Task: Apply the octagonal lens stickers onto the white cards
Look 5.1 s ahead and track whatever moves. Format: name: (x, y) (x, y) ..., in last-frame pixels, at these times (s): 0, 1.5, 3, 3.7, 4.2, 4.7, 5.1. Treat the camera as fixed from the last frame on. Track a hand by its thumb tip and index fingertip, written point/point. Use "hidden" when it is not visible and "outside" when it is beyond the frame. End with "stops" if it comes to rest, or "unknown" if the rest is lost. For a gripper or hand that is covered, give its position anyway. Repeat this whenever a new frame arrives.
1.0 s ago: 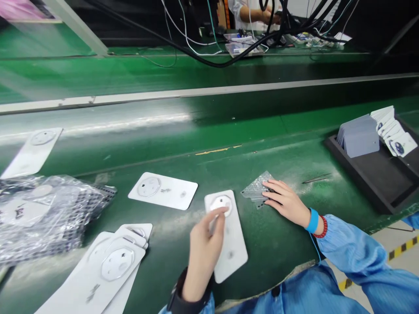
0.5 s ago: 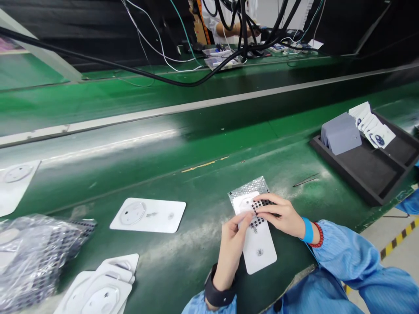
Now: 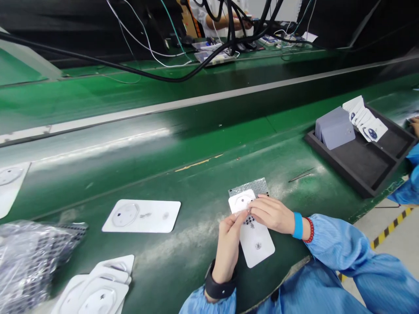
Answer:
white card with camera ring: (253, 229) (249, 233) (265, 247) (258, 238) (307, 196) (331, 155) (344, 135)
left hand: (251, 210)/(255, 212) (244, 227)/(246, 214) (249, 231)/(256, 222) (244, 218)/(251, 219) unknown
right hand: (253, 214)/(251, 217) (256, 229)/(240, 221) (265, 234)/(252, 231) (266, 218)/(261, 194) (306, 180)/(298, 175) unknown

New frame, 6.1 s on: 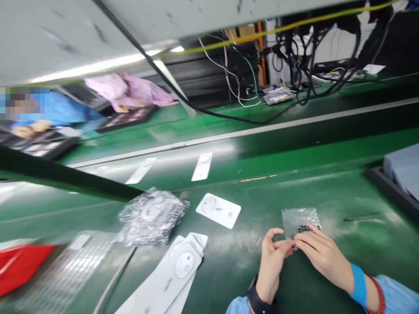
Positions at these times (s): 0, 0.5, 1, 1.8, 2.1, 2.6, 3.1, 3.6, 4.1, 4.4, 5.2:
white card with camera ring: (202, 167) (202, 167) (202, 158) (307, 236) (304, 236) (298, 239) (252, 242) (295, 245) (297, 245) (269, 242) (295, 246)
clear sheet of black stickers: (301, 224) (294, 229) (291, 228) (301, 208) (301, 208) (301, 208) (292, 221) (292, 213) (298, 215) (285, 223) (289, 220)
left hand: (292, 238)/(281, 232) (244, 192)/(243, 197) (209, 154)/(204, 152) (296, 248)/(292, 237) (294, 247)/(291, 242) (292, 240)/(287, 234) (244, 236)/(235, 220) (290, 237)/(294, 243) (292, 237)/(297, 249) (260, 240)/(259, 235) (290, 257)/(294, 255)
right hand: (303, 245)/(290, 246) (298, 243)/(292, 248) (298, 240)/(295, 239) (306, 242)/(296, 240) (306, 247)/(292, 235) (307, 250)/(293, 231) (293, 241)/(288, 236) (296, 237)/(290, 235) (294, 242)/(294, 248) (298, 232)/(299, 240) (296, 244)/(288, 248)

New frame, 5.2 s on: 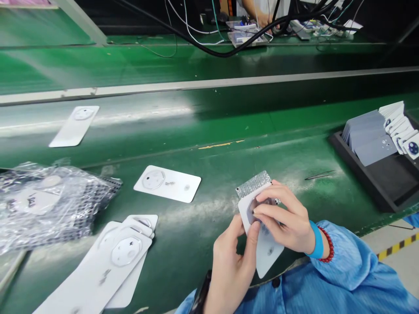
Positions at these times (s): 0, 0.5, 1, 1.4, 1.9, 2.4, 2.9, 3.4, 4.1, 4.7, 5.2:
white card with camera ring: (262, 230) (260, 231) (260, 245) (261, 239) (263, 244) (266, 243) (270, 234) (272, 237) (273, 234) (272, 222) outside
left hand: (257, 224)/(261, 221) (249, 225)/(252, 230) (248, 224)/(251, 238) (251, 222)/(255, 234) (249, 229)/(252, 241) (251, 226)/(253, 243) (255, 228)/(264, 230) (258, 226)/(264, 230) (260, 224)/(270, 222) (252, 215)/(251, 210) unknown
right hand: (264, 212)/(255, 217) (267, 224)/(250, 217) (272, 225)/(259, 213) (269, 215)/(274, 185) (269, 218)/(271, 196) (266, 223)/(268, 195) (261, 221)/(268, 201) (266, 217)/(266, 201) (264, 216)/(265, 197) (270, 209)/(264, 181) (411, 159)/(406, 158)

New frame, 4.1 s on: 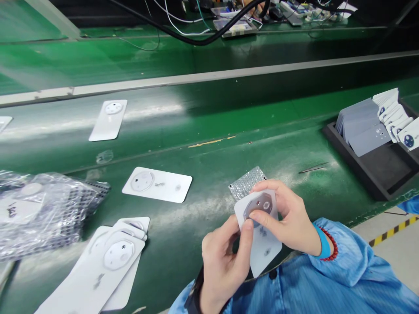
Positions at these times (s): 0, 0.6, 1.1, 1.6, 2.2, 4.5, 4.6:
white card with camera ring: (259, 233) (260, 220) (413, 149) (388, 136) (370, 135) stops
white card with camera ring: (108, 120) (108, 120) (108, 120) (108, 120) (108, 120) (128, 156) (192, 205)
clear sheet of black stickers: (249, 185) (249, 185) (249, 185) (252, 192) (246, 188) (249, 196) (249, 196)
left hand: (250, 222)/(260, 219) (243, 212)/(242, 208) unknown
right hand: (253, 214)/(253, 194) (260, 206)/(253, 178) (403, 148)/(398, 147) (363, 126)/(365, 123) (254, 202)/(247, 196) (266, 192)/(264, 194) (266, 192)/(262, 196)

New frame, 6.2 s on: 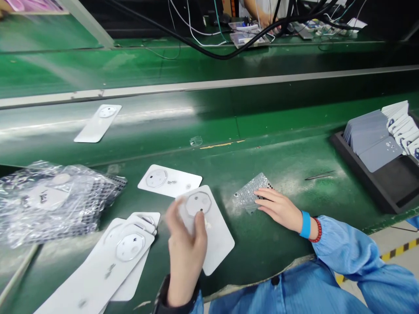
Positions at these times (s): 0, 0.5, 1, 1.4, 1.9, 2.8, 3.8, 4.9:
white card with camera ring: (207, 228) (252, 225) (255, 227) (227, 228) (261, 230) (257, 237) (386, 156) hidden
clear sheet of black stickers: (255, 193) (258, 182) (265, 188) (262, 188) (262, 185) (262, 185) (262, 185) (255, 194)
left hand: (210, 210)/(205, 202) (253, 209)/(256, 212) (254, 207)/(259, 213) (224, 216)/(207, 200) (256, 223)/(259, 210) (250, 215)/(253, 222) (233, 198)/(233, 195) (254, 202)/(256, 213)
right hand: (258, 209)/(253, 203) (259, 211)/(253, 209) (259, 219)/(254, 221) (264, 200)/(263, 206) (265, 214)/(256, 217) (273, 215)/(263, 198) (398, 138)/(398, 145) (260, 212)/(253, 213)

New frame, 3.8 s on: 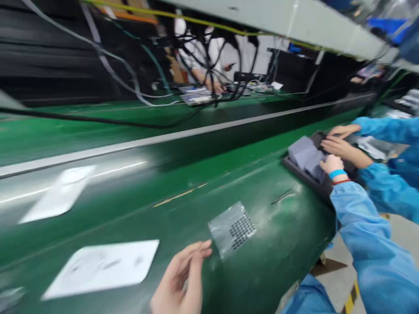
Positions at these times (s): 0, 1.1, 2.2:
white card with camera ring: (59, 194) (59, 194) (53, 172)
clear sheet of black stickers: (232, 230) (221, 238) (215, 247)
left hand: (196, 254)/(197, 250) (223, 247)/(229, 260) (102, 174)/(92, 171)
right hand: (318, 152)/(321, 156) (231, 257)/(223, 262) (232, 240)/(231, 243)

